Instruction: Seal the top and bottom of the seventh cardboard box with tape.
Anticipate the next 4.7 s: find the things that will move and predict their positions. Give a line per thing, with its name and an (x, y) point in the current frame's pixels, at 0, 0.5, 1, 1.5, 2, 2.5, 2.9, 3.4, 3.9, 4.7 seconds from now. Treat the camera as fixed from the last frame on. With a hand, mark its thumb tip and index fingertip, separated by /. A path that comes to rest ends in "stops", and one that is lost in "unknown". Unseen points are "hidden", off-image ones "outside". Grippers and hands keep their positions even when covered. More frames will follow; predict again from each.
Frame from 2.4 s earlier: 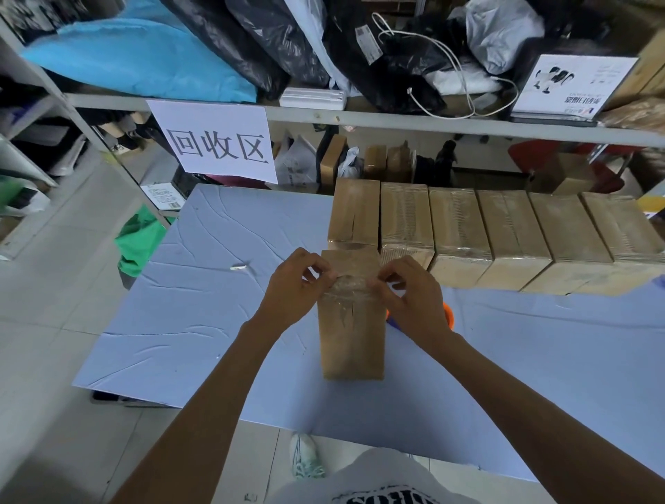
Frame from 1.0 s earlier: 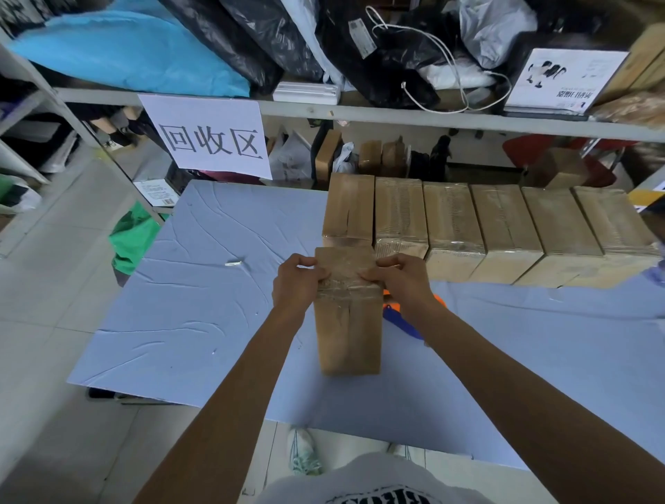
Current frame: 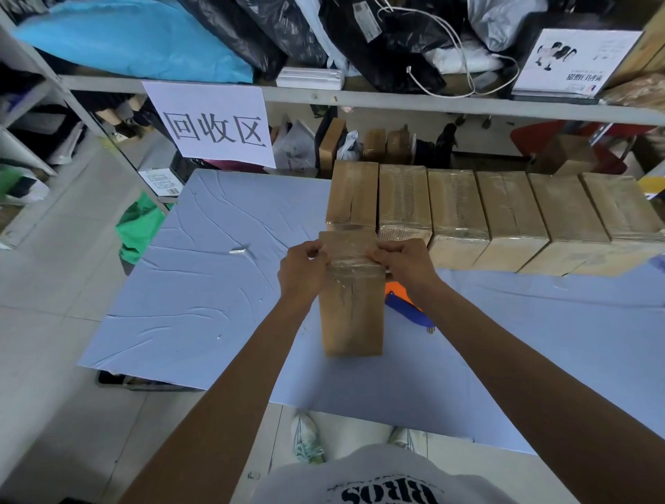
brown cardboard box: (351, 294) (350, 296) (346, 284) (347, 293) (333, 296) (331, 302) (326, 308) (314, 301) (306, 278) (315, 325)
left hand: (322, 247)/(318, 240) (323, 249)/(321, 242) (328, 246)/(313, 237) (348, 295)/(327, 229) (311, 243)/(307, 230) (305, 255)/(317, 255) (292, 263)/(304, 250) (279, 260)/(283, 260) (254, 247)/(268, 254) (350, 318)/(325, 271)
right hand: (370, 251)/(370, 250) (380, 243)/(373, 253) (372, 245)/(369, 234) (370, 295)/(344, 262) (342, 291)/(361, 275) (335, 307)/(355, 295) (310, 320)/(348, 267) (324, 308)/(334, 259) (319, 289)/(327, 238) (391, 288)/(401, 282)

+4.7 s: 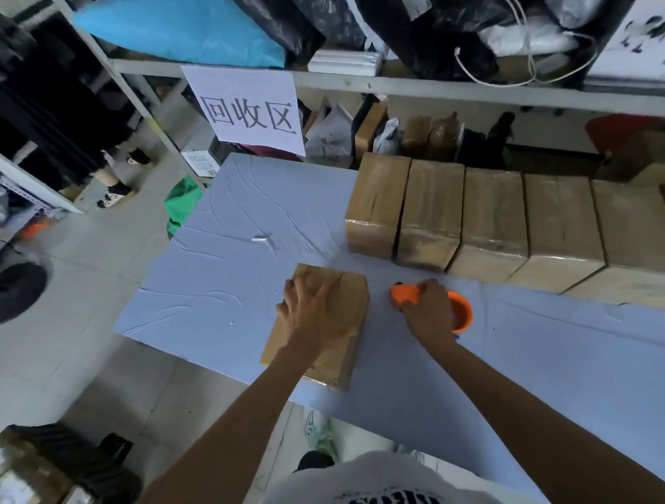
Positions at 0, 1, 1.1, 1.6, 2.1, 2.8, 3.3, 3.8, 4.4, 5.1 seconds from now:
orange and blue tape dispenser: (433, 307) (433, 276) (420, 281) (411, 288) (411, 269) (441, 289) (442, 286) (434, 295) (423, 295) (423, 295)
left hand: (355, 325)/(336, 273) (377, 285)/(394, 266) (380, 287)/(393, 276) (360, 272)/(366, 273) (366, 255)/(366, 258) (366, 271)/(362, 272) (371, 269)/(362, 274) (378, 280)/(364, 280) (352, 275)/(356, 273) (350, 271)/(354, 269)
right hand: (404, 298)/(417, 292) (437, 302)/(440, 294) (431, 303)/(430, 281) (422, 307)/(417, 281) (404, 293)/(411, 253) (436, 311)/(441, 280) (434, 309)/(440, 277) (429, 319)/(434, 285) (416, 315)/(425, 283) (417, 315)/(424, 283)

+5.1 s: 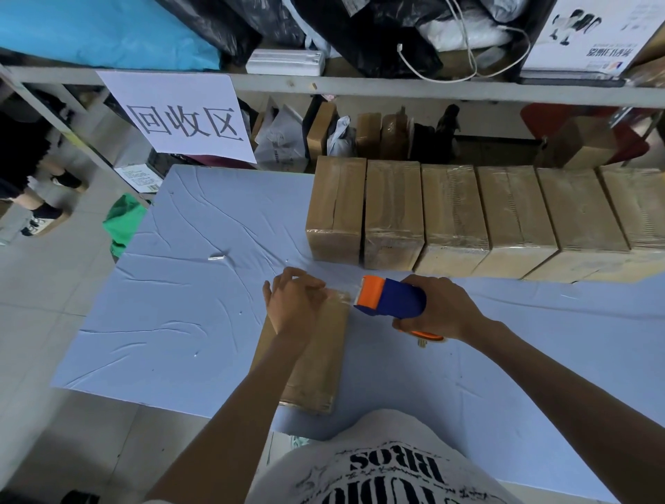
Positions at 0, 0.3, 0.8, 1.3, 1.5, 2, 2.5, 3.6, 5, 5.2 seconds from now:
brown cardboard box: (306, 350) (306, 348) (301, 348) (300, 347) (341, 360) (330, 367) (305, 345) (308, 346) (312, 309) (312, 314)
orange and blue tape dispenser: (396, 301) (397, 302) (395, 305) (388, 309) (381, 302) (339, 318) (373, 321) (386, 342) (393, 397) (393, 397)
left hand: (319, 285)/(323, 282) (325, 284)/(319, 280) (347, 301)/(326, 264) (346, 326)/(337, 284) (334, 301)/(332, 280) (371, 332)/(324, 295) (347, 324)/(312, 288) (350, 333)/(310, 289) (314, 290)/(272, 261) (309, 299)/(274, 275)
right hand: (392, 324)/(396, 289) (392, 325)/(395, 290) (386, 325)/(392, 293) (384, 326)/(394, 290) (377, 312)/(386, 274) (338, 310)/(358, 281) (370, 324)/(387, 293) (379, 339)/(396, 314) (340, 284)/(337, 272) (339, 294)/(334, 283)

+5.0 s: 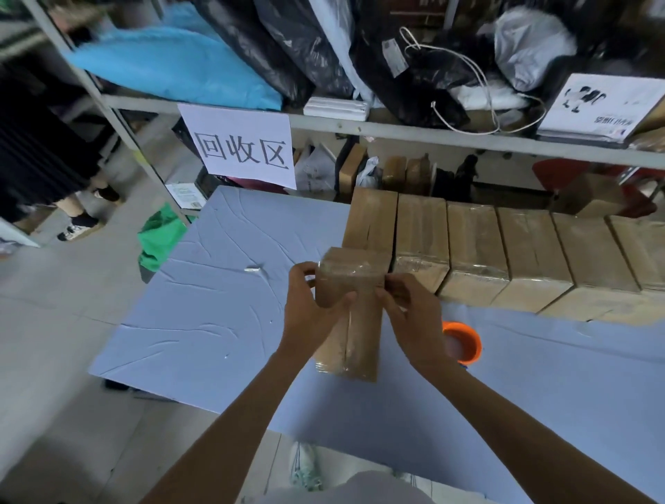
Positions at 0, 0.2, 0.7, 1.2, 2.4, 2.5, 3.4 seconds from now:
brown cardboard box: (350, 314) (350, 318) (354, 322) (356, 319) (355, 317) (353, 316) (313, 295)
left hand: (356, 295)/(320, 267) (350, 303)/(321, 279) (348, 309)/(332, 281) (337, 281)/(332, 286) (324, 287)/(323, 268) (323, 288)/(320, 269) (321, 302)/(276, 274)
right hand: (380, 291)/(378, 279) (377, 300)/(377, 288) (381, 300)/(382, 297) (380, 294)/(387, 290) (350, 280)/(369, 285) (364, 276)/(372, 272) (331, 292)/(336, 265)

